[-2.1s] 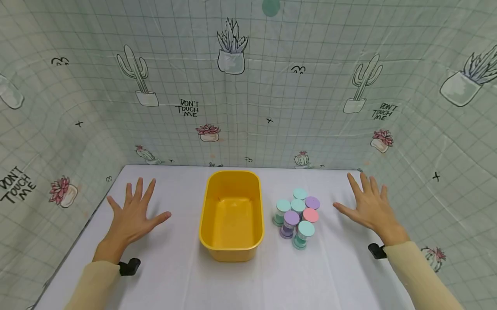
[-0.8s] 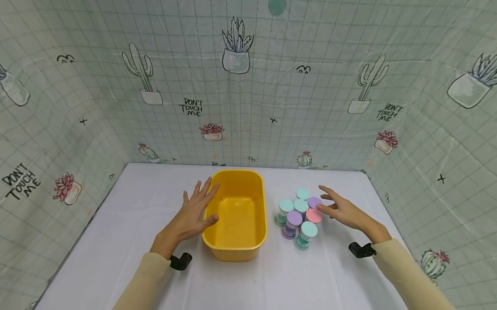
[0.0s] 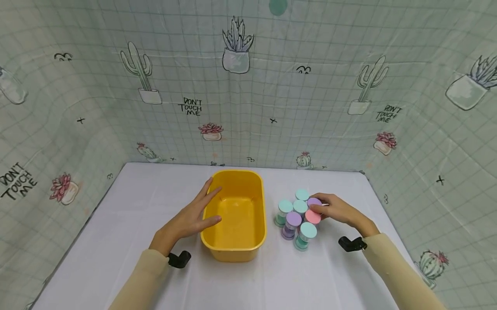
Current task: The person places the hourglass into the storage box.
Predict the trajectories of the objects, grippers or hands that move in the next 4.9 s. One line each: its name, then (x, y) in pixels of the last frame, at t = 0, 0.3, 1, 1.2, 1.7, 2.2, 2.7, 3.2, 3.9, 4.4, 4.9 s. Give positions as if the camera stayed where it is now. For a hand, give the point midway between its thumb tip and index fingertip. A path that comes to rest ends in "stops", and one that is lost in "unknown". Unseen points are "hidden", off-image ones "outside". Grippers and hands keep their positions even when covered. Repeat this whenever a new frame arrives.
purple hourglass: (313, 205) (313, 205) (315, 204) (320, 200) (313, 178) (271, 167) (243, 177) (232, 186) (226, 196) stops
right hand: (309, 203) (308, 204) (312, 202) (317, 195) (308, 171) (268, 162) (241, 172) (231, 182) (224, 193) stops

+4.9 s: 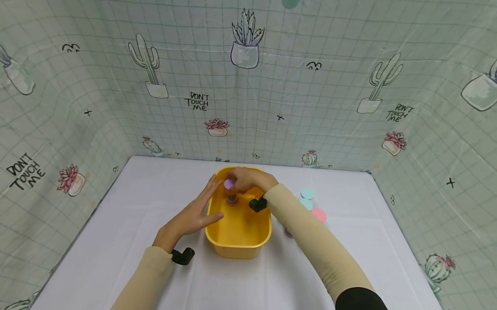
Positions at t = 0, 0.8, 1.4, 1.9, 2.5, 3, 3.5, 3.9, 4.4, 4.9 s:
mint green hourglass: (307, 196) (307, 196) (307, 196) (307, 196) (307, 196) (305, 194) (298, 188) (290, 179) (283, 168) (268, 161)
right hand: (229, 186) (254, 169) (293, 174) (300, 188) (300, 192) (300, 194) (295, 183) (288, 175) (280, 165) (265, 159)

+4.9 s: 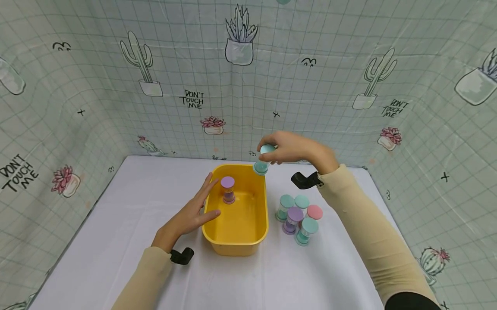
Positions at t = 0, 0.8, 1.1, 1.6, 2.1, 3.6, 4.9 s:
mint green hourglass: (264, 159) (243, 179) (242, 182) (243, 187) (244, 192) stops
right hand: (261, 157) (240, 174) (239, 178) (239, 184) (240, 189) (262, 163) (279, 204)

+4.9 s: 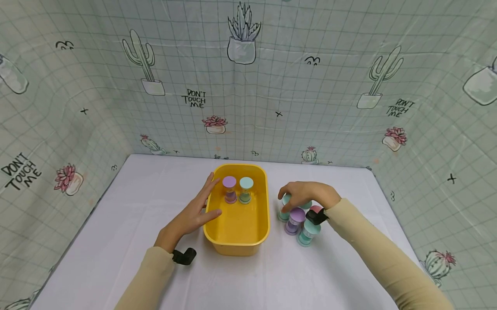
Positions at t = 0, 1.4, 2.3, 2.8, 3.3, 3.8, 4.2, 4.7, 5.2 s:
mint green hourglass: (285, 208) (283, 197) (264, 171) (239, 185) (232, 197) (230, 204) stops
right hand: (281, 205) (282, 196) (261, 170) (238, 183) (230, 197) (228, 203) (228, 204) (227, 203) (227, 199)

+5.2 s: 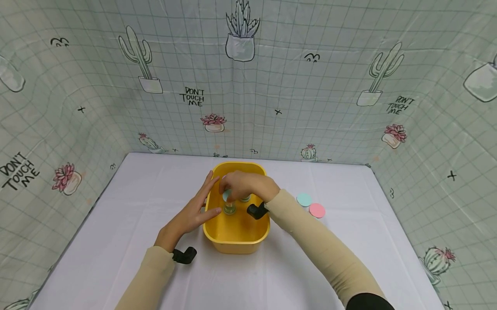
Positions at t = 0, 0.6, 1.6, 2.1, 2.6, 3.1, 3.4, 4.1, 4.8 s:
mint green hourglass: (304, 202) (304, 202) (304, 202) (304, 202) (303, 201) (301, 200) (300, 198) (289, 182) (275, 178)
right hand: (226, 198) (234, 189) (296, 195) (299, 198) (299, 201) (299, 200) (297, 199) (287, 182) (271, 175)

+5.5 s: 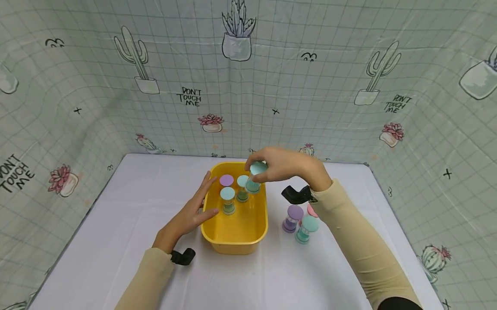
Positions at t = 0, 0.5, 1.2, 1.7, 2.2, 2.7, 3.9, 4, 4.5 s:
mint green hourglass: (256, 177) (243, 191) (242, 199) stops
right hand: (252, 177) (241, 192) (240, 199) (242, 201) (241, 201) (240, 194) (318, 202) (319, 204) (311, 206)

